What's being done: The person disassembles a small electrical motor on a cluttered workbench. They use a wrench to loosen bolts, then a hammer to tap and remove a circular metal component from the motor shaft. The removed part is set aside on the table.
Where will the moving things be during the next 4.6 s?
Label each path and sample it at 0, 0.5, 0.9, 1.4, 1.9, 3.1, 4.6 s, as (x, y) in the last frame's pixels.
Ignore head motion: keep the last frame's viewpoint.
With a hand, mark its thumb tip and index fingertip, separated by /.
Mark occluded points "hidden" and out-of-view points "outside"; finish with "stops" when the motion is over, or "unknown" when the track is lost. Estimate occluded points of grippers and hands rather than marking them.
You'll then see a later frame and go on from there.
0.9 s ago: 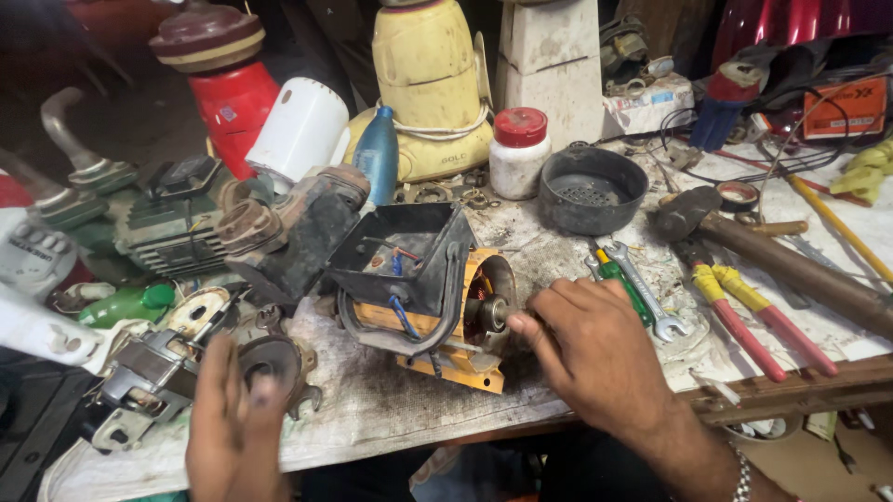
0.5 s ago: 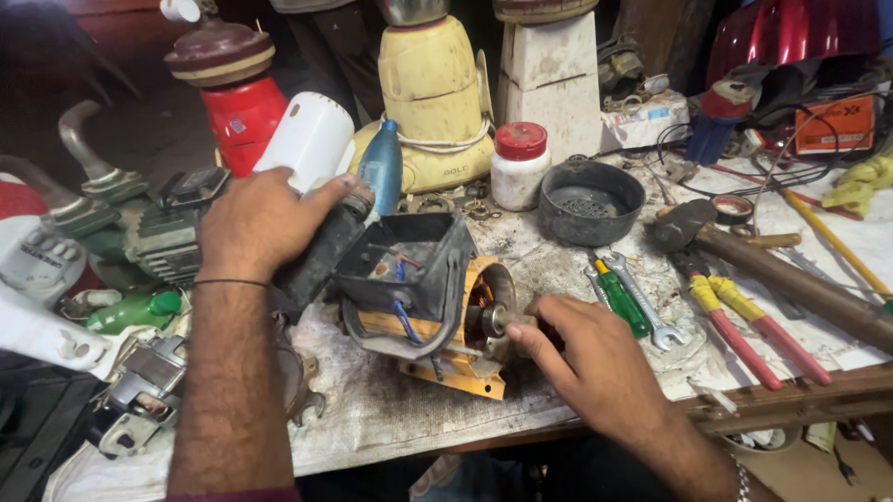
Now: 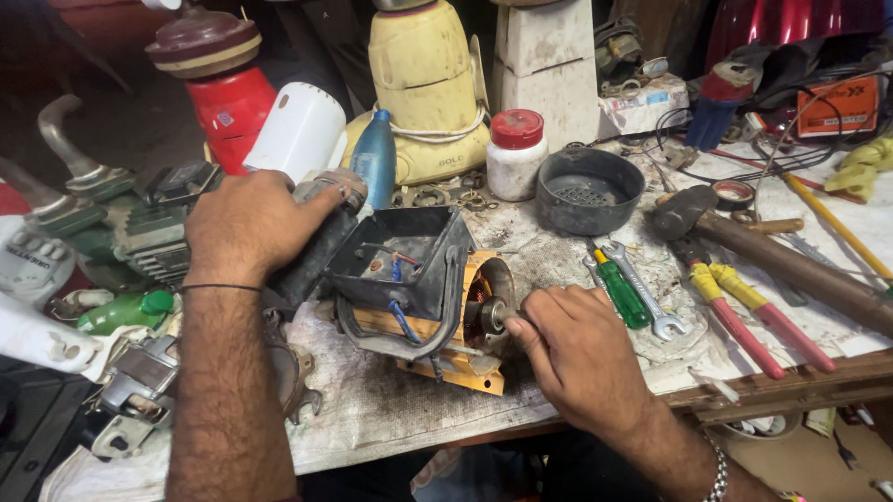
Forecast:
yellow motor with black terminal box: (417, 297) (416, 298) (422, 293) (442, 284) (431, 287) (455, 299) (448, 263)
grey cast-iron pump housing: (310, 237) (309, 238) (307, 240) (317, 249) (308, 258) (293, 272) (304, 293)
wooden-handled hammer: (762, 252) (762, 252) (762, 252) (762, 252) (762, 252) (762, 252) (523, 368)
left hand: (340, 195)/(284, 207) (334, 200)/(283, 210) (339, 199)/(280, 212) (403, 336)/(321, 197) (350, 255)/(297, 205) (332, 274)/(256, 262) (328, 272)/(291, 258)
right hand: (512, 325)/(535, 327) (518, 331)/(533, 319) (526, 319)/(538, 308) (545, 291)/(555, 281) (542, 286)/(549, 274) (628, 248)/(644, 218) (531, 420)/(522, 376)

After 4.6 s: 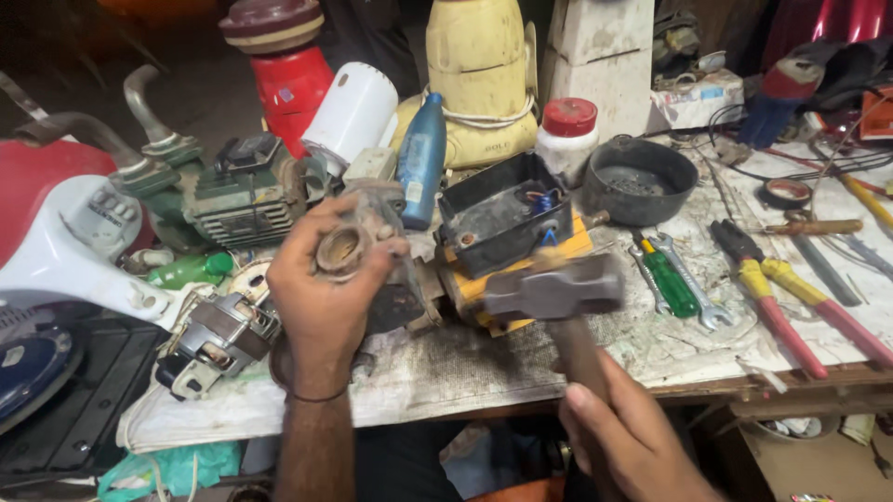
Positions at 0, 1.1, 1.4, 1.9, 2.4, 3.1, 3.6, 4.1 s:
yellow motor with black terminal box: (511, 240) (509, 235) (511, 236) (530, 242) (534, 242) (533, 239) stops
grey cast-iron pump housing: (370, 261) (403, 258) stops
wooden-handled hammer: (575, 346) (544, 361) (545, 356) (666, 358) (685, 378) (536, 384) (600, 358) (647, 394)
left hand: (397, 241)/(363, 225) (449, 265)/(447, 174) (447, 264)/(449, 182) (476, 255)/(491, 170) (481, 255)/(498, 176) (484, 253)/(472, 186) (482, 250)/(474, 196) (490, 251)/(478, 205)
right hand: (572, 400)/(561, 359) (546, 410)/(541, 372) (547, 409)/(541, 370) (636, 415)/(620, 358) (630, 431)/(617, 372) (565, 442)/(562, 386) (601, 426)/(595, 369) (609, 464)/(599, 397)

